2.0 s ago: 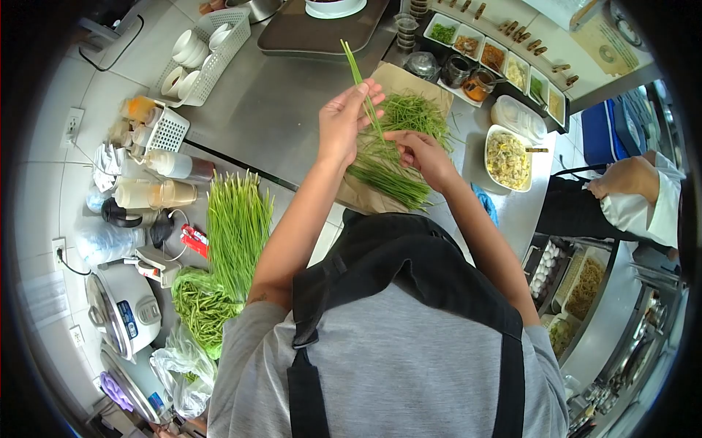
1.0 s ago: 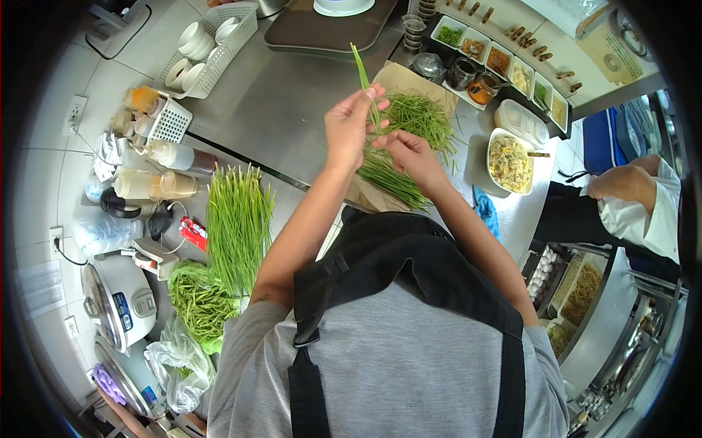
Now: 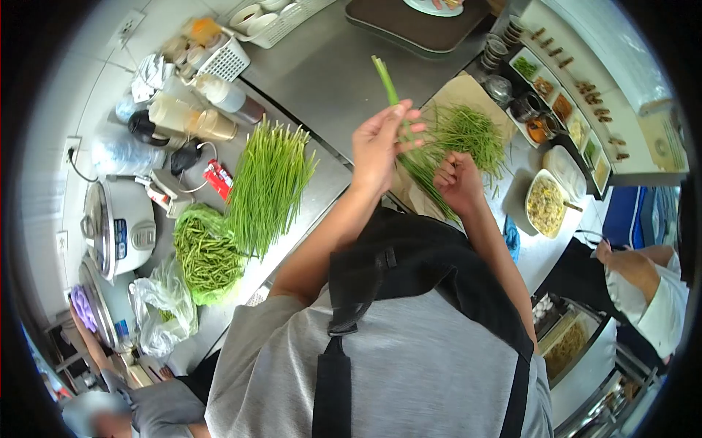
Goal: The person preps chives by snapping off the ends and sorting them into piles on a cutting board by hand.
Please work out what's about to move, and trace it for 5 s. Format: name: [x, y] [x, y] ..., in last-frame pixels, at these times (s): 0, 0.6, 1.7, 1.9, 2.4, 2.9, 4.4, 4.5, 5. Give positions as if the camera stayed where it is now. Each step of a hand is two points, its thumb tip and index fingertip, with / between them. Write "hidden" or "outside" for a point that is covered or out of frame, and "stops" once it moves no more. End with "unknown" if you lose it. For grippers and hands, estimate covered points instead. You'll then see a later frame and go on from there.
small bunch of chive stalks: [399, 115] [264, 162] hidden hidden hidden hidden hidden hidden hidden
long chive stalk: hidden hidden hidden hidden [472, 106] [483, 116] [288, 155] [264, 161] hidden
left hand: [401, 109]/[408, 105] [288, 154]/[277, 141] [445, 198]/[450, 191] [453, 192]/[456, 185] [481, 91]/[486, 93] [493, 103]/[495, 103] [307, 128]/[308, 115] [273, 148]/[268, 138] [369, 152]/[368, 141]
right hand: [454, 152]/[453, 160] [490, 162]/[490, 155] [465, 213]/[468, 208] [477, 205]/[478, 204] [486, 169]/[478, 162] [477, 146]/[462, 145] [456, 158]/[443, 156] [473, 144]/[460, 140] [489, 189]/[490, 185]

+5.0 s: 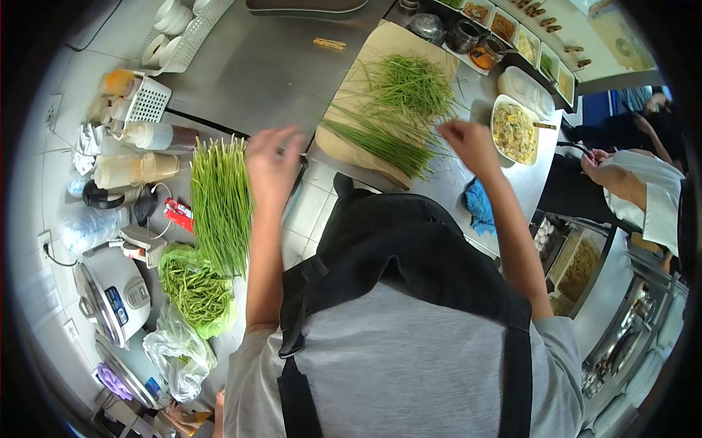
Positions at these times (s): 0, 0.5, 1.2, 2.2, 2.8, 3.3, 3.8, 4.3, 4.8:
few chive stalks: hidden hidden [433, 113] [411, 57] [408, 61] [403, 71] [389, 70] [388, 68] [369, 64]
left hand: [297, 139]/[292, 128] [408, 160]/[408, 152] [429, 118]/[429, 112] [419, 51]/[420, 53] [416, 53]/[416, 54] [408, 63]/[407, 67] [394, 62]/[390, 66] [390, 60]/[389, 64] [371, 52]/[371, 56]
right hand: [442, 132]/[443, 128] [436, 174]/[438, 168] [460, 105]/[457, 101] [449, 69]/[439, 73] [419, 97]/[406, 95] [413, 98]/[404, 99] [445, 103]/[433, 98] [400, 109]/[389, 123] [427, 114]/[410, 111]

